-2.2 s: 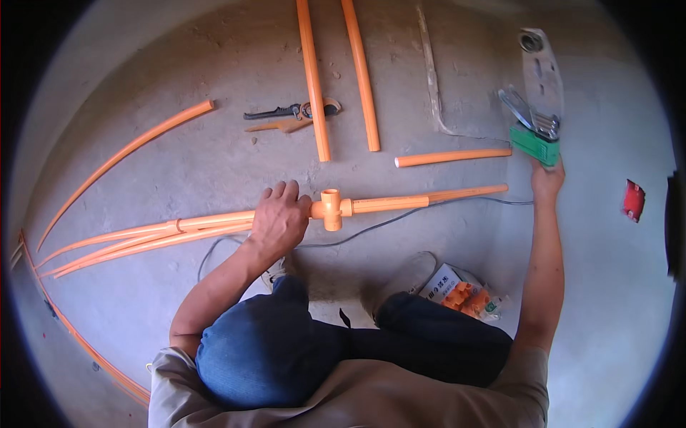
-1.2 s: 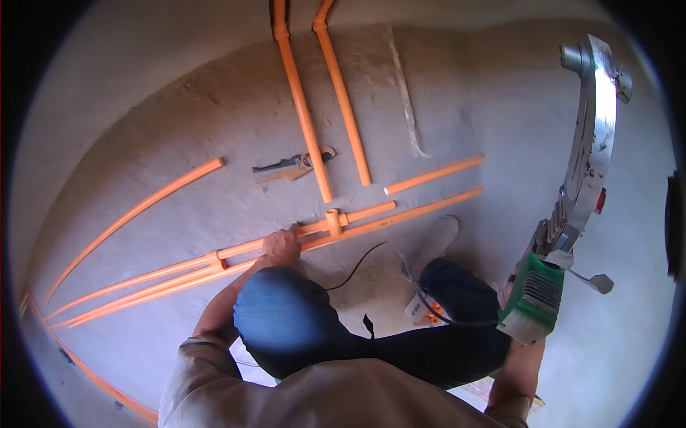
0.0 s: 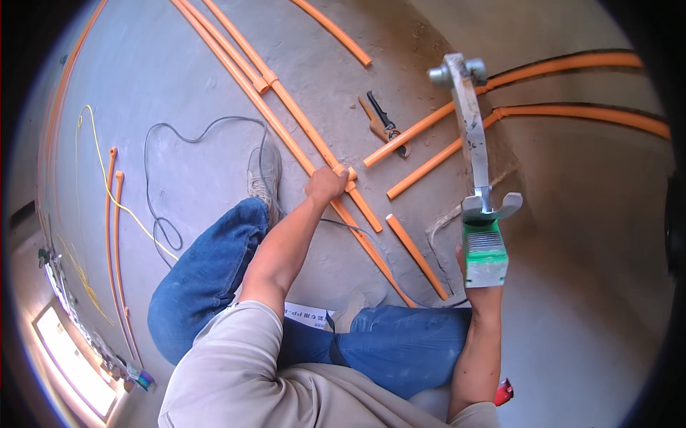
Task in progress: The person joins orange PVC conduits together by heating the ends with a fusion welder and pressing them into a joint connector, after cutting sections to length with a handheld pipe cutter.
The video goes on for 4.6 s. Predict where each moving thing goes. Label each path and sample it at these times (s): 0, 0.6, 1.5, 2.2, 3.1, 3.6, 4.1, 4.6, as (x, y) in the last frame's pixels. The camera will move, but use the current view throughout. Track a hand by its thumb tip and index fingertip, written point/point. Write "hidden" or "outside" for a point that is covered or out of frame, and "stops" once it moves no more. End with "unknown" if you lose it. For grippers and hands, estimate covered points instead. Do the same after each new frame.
green and silver fusion welder: (480, 209) (417, 211) (391, 214) (395, 213) (395, 209) (389, 209) stops
long orange pipe with cross connector: (305, 124) (294, 129) (293, 136) (298, 130) stops
left hand: (345, 169)/(330, 175) (331, 172)/(326, 179) (325, 177)/(330, 180) (333, 174)/(338, 176) (338, 168)/(343, 172) (336, 165)/(343, 173) (341, 164)/(344, 174) (335, 161)/(341, 171)
right hand: (457, 247)/(467, 242) (426, 255)/(431, 246) (404, 253)/(412, 251) (406, 255)/(414, 249) (407, 251)/(415, 246) (406, 251)/(417, 248) (407, 254)/(418, 250) (402, 254)/(411, 250)

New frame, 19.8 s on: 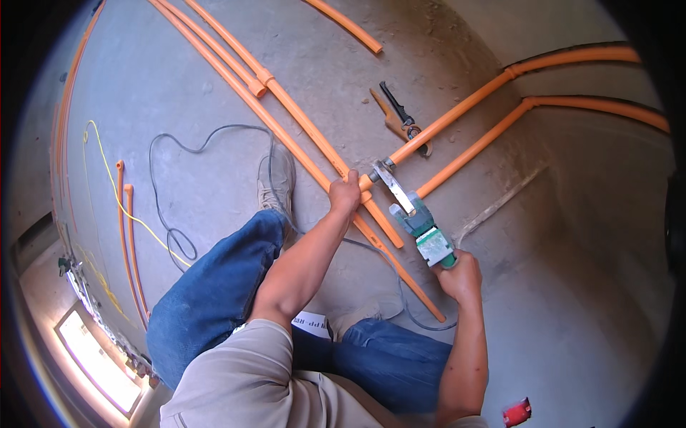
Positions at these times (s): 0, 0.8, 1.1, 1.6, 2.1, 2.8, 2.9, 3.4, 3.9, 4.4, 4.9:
green and silver fusion welder: (418, 221) (415, 218) (418, 223) (413, 223) (421, 223) (468, 264) (527, 280) (533, 285) (526, 257) stops
left hand: (351, 168)/(353, 182) (355, 95)/(346, 95) (419, 150)/(397, 143) (420, 147)/(402, 144) (423, 151)/(404, 146) (413, 142)/(397, 144) (420, 150)/(406, 148) (413, 145)/(396, 143) (414, 147)/(395, 141) (413, 151)/(396, 149) (414, 154)/(392, 151)
right hand: (432, 263)/(444, 259) (434, 260)/(444, 257) (435, 267)/(444, 264) (427, 275)/(435, 269) (437, 276)/(443, 270) (479, 311)/(484, 301) (518, 320)/(527, 314) (509, 300)/(509, 306) (502, 265)/(508, 276) (428, 245)/(437, 235) (342, 268)/(342, 271)

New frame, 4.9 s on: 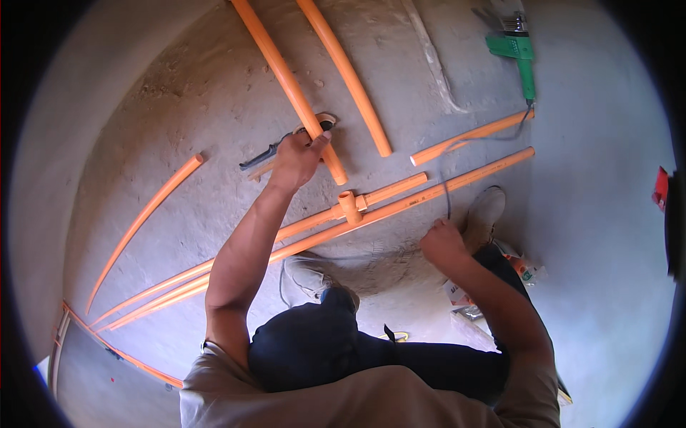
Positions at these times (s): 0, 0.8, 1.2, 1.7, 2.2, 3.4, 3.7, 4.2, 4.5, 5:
long orange pipe with cross connector: (289, 230) (288, 231) (283, 235) (283, 228) (285, 225) (280, 223) (276, 222) (280, 212) stops
orange pipe with elbow bend: (290, 86) (297, 100) (296, 103) (296, 103) (296, 102) stops
right hand: (428, 239)/(432, 238) (342, 218)/(361, 212) (343, 216)/(348, 209) (347, 200)/(345, 201) (347, 200)/(344, 202) (343, 192)/(341, 190) (344, 189)/(341, 191) (342, 188)/(341, 187) stops

